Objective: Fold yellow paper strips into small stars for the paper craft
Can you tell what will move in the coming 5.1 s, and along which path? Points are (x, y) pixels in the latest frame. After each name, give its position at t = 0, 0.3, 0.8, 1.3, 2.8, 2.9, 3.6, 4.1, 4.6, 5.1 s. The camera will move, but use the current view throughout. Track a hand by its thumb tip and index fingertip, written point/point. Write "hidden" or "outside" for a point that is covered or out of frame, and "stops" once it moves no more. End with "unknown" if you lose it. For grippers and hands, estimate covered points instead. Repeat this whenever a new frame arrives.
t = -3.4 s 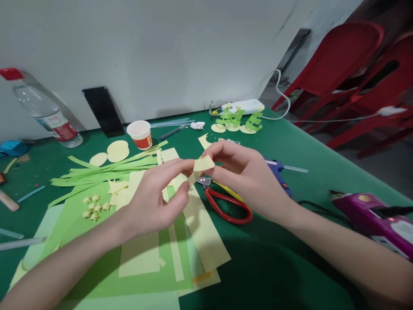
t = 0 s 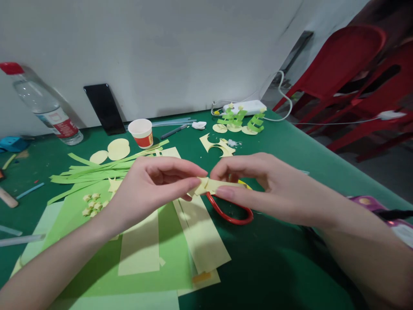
yellow paper strip: (208, 185) (203, 184) (202, 185) (203, 182) (209, 188) (208, 188) (202, 185) (212, 198) (214, 205) (215, 204)
left hand: (202, 184)/(211, 180) (203, 185)/(215, 180) (209, 192)/(216, 169) (207, 188)/(209, 189) (197, 187)/(199, 212) (196, 184)/(198, 210) (207, 194)/(207, 211) (208, 196)/(214, 199) (206, 197)/(209, 202) (211, 192)/(209, 201)
right hand: (209, 187)/(213, 196) (205, 183)/(211, 198) (207, 183)/(211, 191) (205, 179)/(213, 188) (208, 188)/(225, 209) (208, 187)/(226, 210) (205, 183)/(224, 209) (212, 200)/(240, 217) (220, 207)/(244, 222) (224, 204)/(254, 219)

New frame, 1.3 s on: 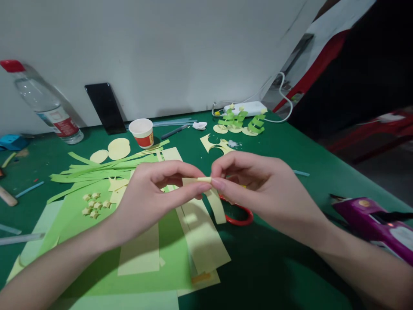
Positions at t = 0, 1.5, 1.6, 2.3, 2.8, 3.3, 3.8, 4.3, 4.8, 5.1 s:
yellow paper strip: (205, 183) (211, 188) (211, 188) (204, 185) (214, 198) (216, 206) (217, 205) (209, 200) (211, 207) (211, 195)
left hand: (209, 189)/(211, 189) (199, 187)/(201, 212) (198, 185)/(200, 211) (209, 194)/(209, 211) (210, 197)/(216, 199) (208, 197)/(211, 202) (213, 193)/(212, 201) (202, 182)/(209, 199) (208, 199)/(208, 213) (211, 203)/(211, 208)
right hand: (208, 179)/(215, 189) (210, 188)/(227, 210) (211, 188)/(228, 210) (207, 183)/(226, 209) (214, 200)/(242, 218) (222, 207)/(246, 223) (226, 205)/(256, 220) (212, 198)/(230, 217) (209, 193)/(220, 212) (214, 188)/(221, 207)

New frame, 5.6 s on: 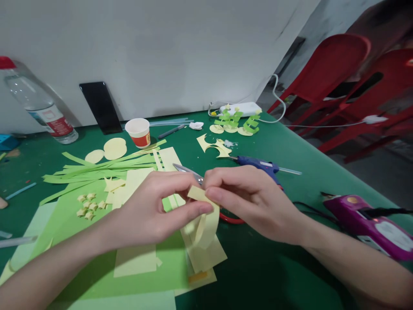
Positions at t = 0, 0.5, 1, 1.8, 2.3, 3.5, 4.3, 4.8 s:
yellow paper strip: (208, 201) (205, 205) (203, 200) (202, 185) (207, 193) (206, 193) (213, 202) (213, 202)
left hand: (213, 202)/(201, 214) (201, 189)/(194, 216) (197, 187)/(191, 215) (200, 191)/(204, 200) (201, 192)/(205, 214) (198, 183)/(212, 205) (211, 205)/(221, 199) (207, 201)/(212, 202)
right hand: (202, 191)/(223, 211) (199, 197)/(220, 213) (198, 198)/(214, 209) (205, 190)/(216, 208) (205, 193)/(215, 211) (211, 192)/(228, 210) (216, 201)/(236, 217) (216, 199)/(235, 214)

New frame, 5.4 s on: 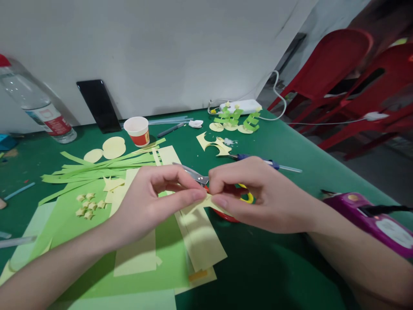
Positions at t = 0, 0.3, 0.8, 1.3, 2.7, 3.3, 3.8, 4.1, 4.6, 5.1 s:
yellow paper strip: (208, 201) (203, 198) (209, 216) (211, 205) (206, 206) (202, 190) (201, 196) (202, 199) (200, 203) (202, 205)
left hand: (207, 193)/(205, 204) (204, 188)/(206, 198) (205, 202)/(195, 224) (205, 194)/(196, 211) (206, 196)/(197, 216) (207, 201)/(207, 210) (204, 211)/(211, 220) (206, 207)/(213, 221) (194, 187)/(179, 215) (198, 186)/(183, 212)
right hand: (212, 195)/(228, 210) (209, 194)/(226, 208) (210, 213)/(232, 222) (214, 199)/(234, 209) (206, 200)/(229, 216) (204, 190)/(222, 210) (204, 197)/(217, 221) (203, 195)/(221, 220) (201, 197)/(224, 213) (197, 197)/(229, 214)

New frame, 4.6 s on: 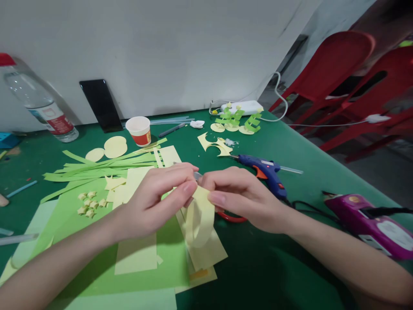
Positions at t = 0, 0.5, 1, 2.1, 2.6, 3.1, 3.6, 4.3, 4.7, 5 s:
yellow paper strip: (203, 201) (205, 203) (204, 184) (191, 182) (184, 168) (184, 171) (184, 172) (186, 166) (189, 171) (196, 180)
left hand: (196, 185)/(182, 213) (200, 185)/(185, 210) (206, 196)/(206, 209) (206, 192)/(209, 179) (201, 172)/(194, 181) (199, 175)/(196, 181) (202, 175)/(201, 180) (201, 174)/(199, 178) (207, 181)/(197, 184) (209, 185)/(205, 191)
right hand: (203, 195)/(226, 211) (199, 195)/(231, 212) (200, 187)/(211, 206) (202, 182)/(215, 198) (194, 192)/(226, 208) (200, 185)/(212, 209) (205, 185)/(213, 210) (198, 190)/(203, 201) (200, 185)/(219, 206) (207, 189)/(231, 213)

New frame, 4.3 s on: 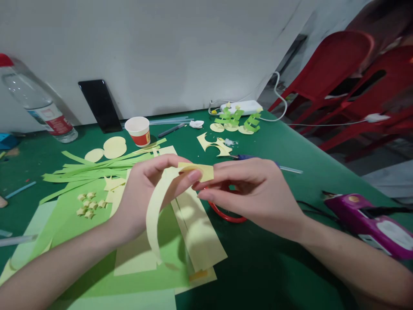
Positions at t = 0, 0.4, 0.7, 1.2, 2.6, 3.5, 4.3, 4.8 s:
yellow paper strip: (185, 167) (187, 172) (194, 180) (203, 185) (208, 182) (208, 201) (208, 196) (212, 190)
left hand: (199, 175)/(197, 179) (205, 182)/(196, 185) (208, 186)/(204, 191) (189, 181)/(192, 190) (201, 187)/(206, 188) (198, 192)/(215, 199) (200, 190)/(221, 197) (209, 195)/(206, 196)
right hand: (196, 191)/(201, 202) (199, 186)/(218, 207) (206, 190)/(229, 214) (205, 178)/(202, 190) (212, 183)/(218, 190) (211, 180)/(229, 202) (213, 191)/(223, 207) (206, 190)/(209, 205)

